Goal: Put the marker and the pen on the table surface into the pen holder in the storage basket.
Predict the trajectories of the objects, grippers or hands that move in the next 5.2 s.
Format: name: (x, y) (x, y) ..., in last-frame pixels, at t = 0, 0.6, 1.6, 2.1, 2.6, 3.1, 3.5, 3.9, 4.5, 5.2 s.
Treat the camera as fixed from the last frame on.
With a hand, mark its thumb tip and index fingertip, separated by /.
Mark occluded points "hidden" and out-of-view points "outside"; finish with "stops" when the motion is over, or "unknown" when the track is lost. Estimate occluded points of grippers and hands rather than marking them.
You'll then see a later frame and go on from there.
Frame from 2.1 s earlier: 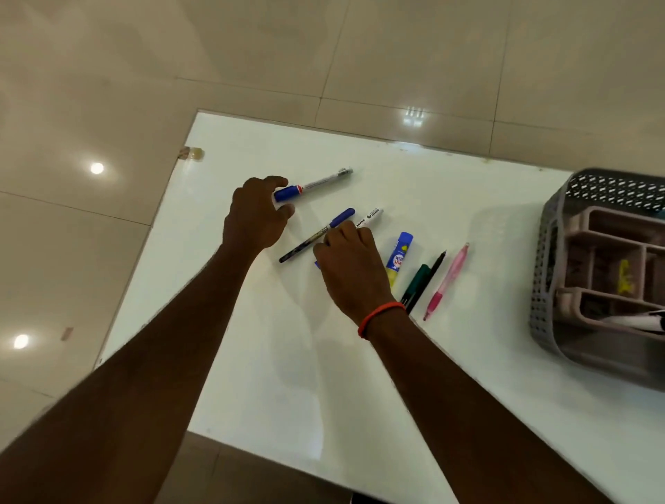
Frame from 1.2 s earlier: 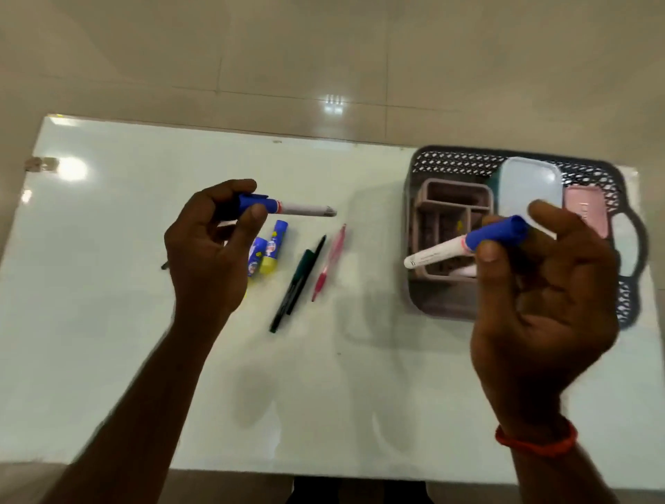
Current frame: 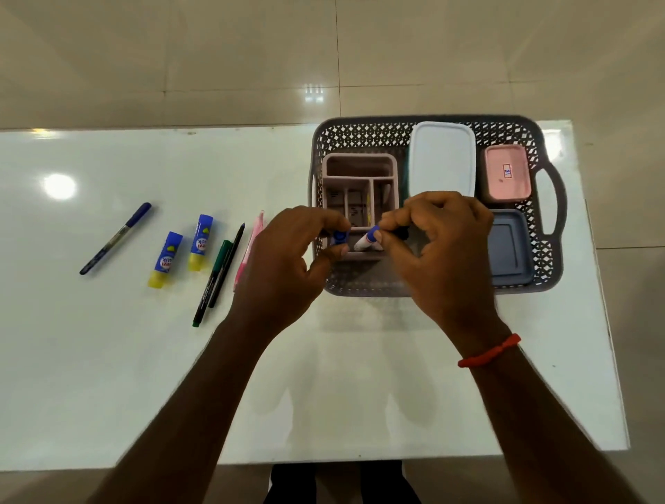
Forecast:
white marker with blue cap: (339, 238) (358, 232) stops
blue and yellow glue stick: (165, 260) (165, 260) (150, 260) (142, 227) (344, 195) (353, 207) (360, 215) stops
blue and yellow glue stick: (199, 242) (199, 242) (196, 212) (193, 190) (394, 169) (367, 185) (352, 199) stops
green-capped pen: (212, 283) (212, 283) (212, 283) (212, 283) (212, 283) (212, 283) (215, 280) (217, 277) (219, 288) (117, 233)
black pen: (228, 265) (228, 265) (228, 265) (228, 265) (228, 265) (228, 265) (228, 265) (228, 265) (232, 274) (259, 294)
left hand: (337, 246)/(340, 225) (335, 260)/(333, 224) (153, 273)/(143, 257) (115, 228)/(108, 220) (344, 195)/(334, 173) (364, 209)/(354, 185) (269, 220)/(266, 218) (226, 291)/(212, 270) (230, 310)/(213, 274) (114, 239)/(117, 229)
right hand: (380, 229)/(387, 224) (387, 243)/(399, 245) (183, 256)/(170, 235) (188, 210)/(189, 156) (376, 184)/(375, 163) (373, 179)/(355, 165) (351, 181)/(351, 166) (222, 330)/(233, 304) (226, 254)/(261, 212) (237, 264)/(251, 236)

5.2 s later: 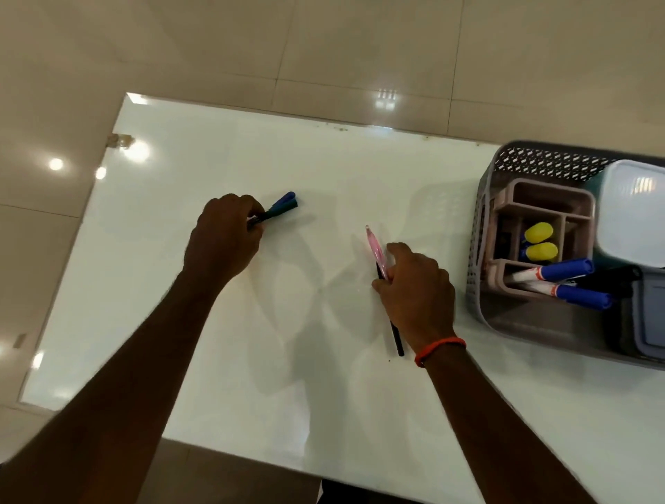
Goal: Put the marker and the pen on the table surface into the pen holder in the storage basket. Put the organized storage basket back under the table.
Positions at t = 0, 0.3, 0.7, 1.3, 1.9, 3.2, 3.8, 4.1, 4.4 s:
white marker with blue cap: (549, 272) (549, 272) (549, 272) (549, 272) (549, 272) (549, 272) (553, 331) outside hidden
white marker with blue cap: (566, 293) (566, 293) (566, 293) (566, 293) (566, 293) (566, 293) (575, 362) outside hidden
blue and yellow glue stick: (539, 253) (539, 253) (539, 253) (539, 253) (539, 253) (539, 253) (578, 306) outside hidden
blue and yellow glue stick: (537, 234) (537, 234) (537, 234) (537, 234) (537, 234) (537, 234) (582, 282) outside hidden
blue-capped pen: (264, 215) (272, 210) (392, 157) (560, 152) (551, 172) (546, 181) (601, 205) outside hidden
green-capped pen: (262, 218) (269, 215) (376, 162) (543, 151) (535, 168) (535, 176) (584, 201) outside hidden
black pen: (390, 310) (412, 296) (470, 260) (615, 164) (591, 185) (600, 195) outside outside hidden
pink pen: (379, 260) (380, 266) (529, 193) outside (606, 191) (610, 197) outside outside hidden
gray perforated storage basket: (597, 255) (597, 255) (597, 255) (597, 255) (597, 255) (597, 256) (647, 316) outside hidden
left hand: (257, 224)/(260, 214) (260, 225)/(263, 212) (391, 178)/(395, 161) (553, 174)/(563, 156) (548, 181)/(536, 142) (499, 221)/(496, 215) (497, 279)/(532, 257) (569, 300)/(661, 226) unknown
right hand: (375, 274)/(391, 247) (389, 277)/(394, 268) (483, 233)/(484, 208) (635, 155)/(643, 124) (621, 177)/(637, 147) outside outside unknown

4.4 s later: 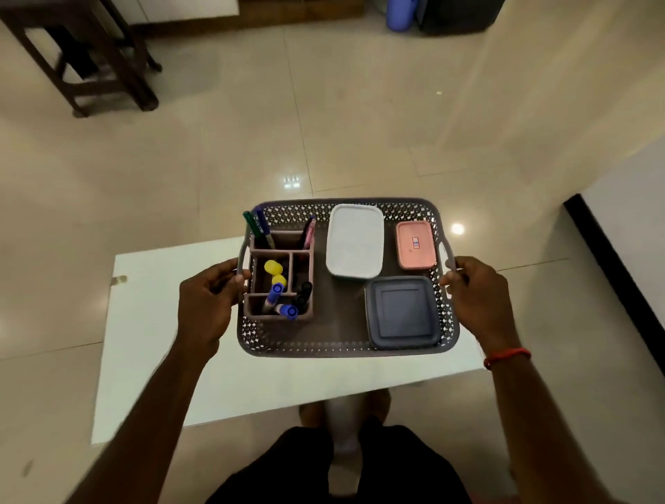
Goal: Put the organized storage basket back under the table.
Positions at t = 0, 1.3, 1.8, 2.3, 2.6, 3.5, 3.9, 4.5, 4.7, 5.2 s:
white marker with blue cap: (272, 297) (509, 290) (651, 276) outside outside outside outside (632, 26) (614, 12) (549, 1)
white marker with blue cap: (285, 310) (522, 315) outside outside outside outside outside (650, 25) (632, 9) outside
blue and yellow glue stick: (279, 281) (546, 287) outside outside outside outside outside (646, 4) outside outside
blue and yellow glue stick: (273, 268) (544, 264) outside outside outside outside outside outside outside outside
blue-capped pen: (265, 229) (554, 209) outside outside outside outside outside outside outside outside
green-capped pen: (256, 230) (543, 206) outside outside outside outside outside outside outside outside
black pen: (304, 233) (596, 238) outside outside outside outside outside outside outside outside
pink pen: (310, 234) (607, 240) outside outside outside outside outside outside outside outside
gray perforated storage basket: (346, 277) (610, 329) outside outside outside outside outside outside outside outside
left hand: (240, 277)/(241, 259) (467, 240)/(469, 232) (589, 230)/(593, 221) (637, 169)/(628, 165) outside/(664, 142) outside outside (630, 1)/outside outside outside
right hand: (451, 270)/(446, 264) outside outside outside outside outside outside outside outside outside

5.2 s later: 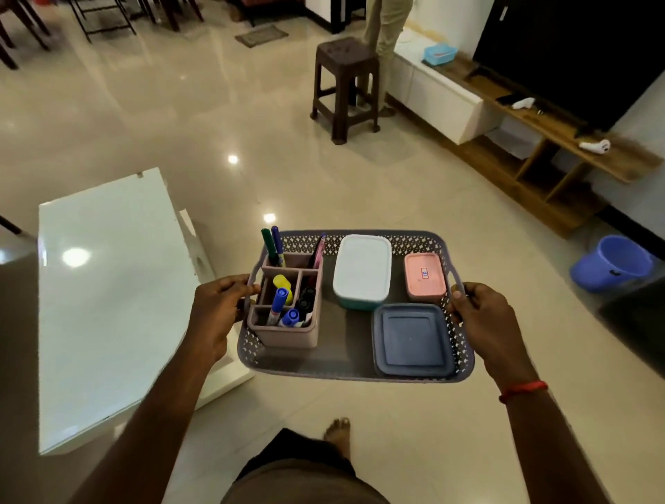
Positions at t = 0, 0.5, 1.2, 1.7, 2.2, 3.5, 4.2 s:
white marker with blue cap: (276, 307) (324, 232) (323, 182) (288, 151) (276, 137) (249, 214) (265, 265)
white marker with blue cap: (289, 318) (337, 240) (336, 184) (299, 152) (284, 134) (254, 207) (268, 259)
blue and yellow glue stick: (287, 296) (330, 222) (322, 174) (284, 145) (268, 132) (239, 218) (257, 270)
blue and yellow glue stick: (282, 283) (322, 213) (313, 169) (276, 142) (260, 132) (234, 223) (254, 274)
blue-capped pen: (279, 246) (312, 183) (293, 149) (252, 127) (235, 125) (216, 232) (241, 284)
green-capped pen: (271, 247) (306, 185) (290, 152) (250, 130) (236, 127) (217, 234) (242, 286)
black pen: (314, 253) (341, 184) (315, 143) (270, 119) (241, 115) (214, 221) (239, 274)
pink pen: (320, 253) (346, 183) (318, 140) (271, 117) (242, 114) (214, 219) (239, 272)
gray perforated storage basket: (355, 306) (387, 217) (360, 157) (311, 124) (275, 111) (227, 199) (248, 254)
left hand: (250, 289)/(258, 282) (295, 221)/(301, 216) (291, 177)/(301, 177) (261, 152)/(264, 155) (253, 142)/(255, 146) (236, 237)/(236, 236) (260, 288)/(258, 288)
right hand: (456, 290)/(448, 297) (459, 191)/(454, 195) (394, 122)/(391, 126) (332, 88)/(329, 93) (273, 79)/(271, 84) (212, 172)/(212, 174) (234, 229)/(233, 230)

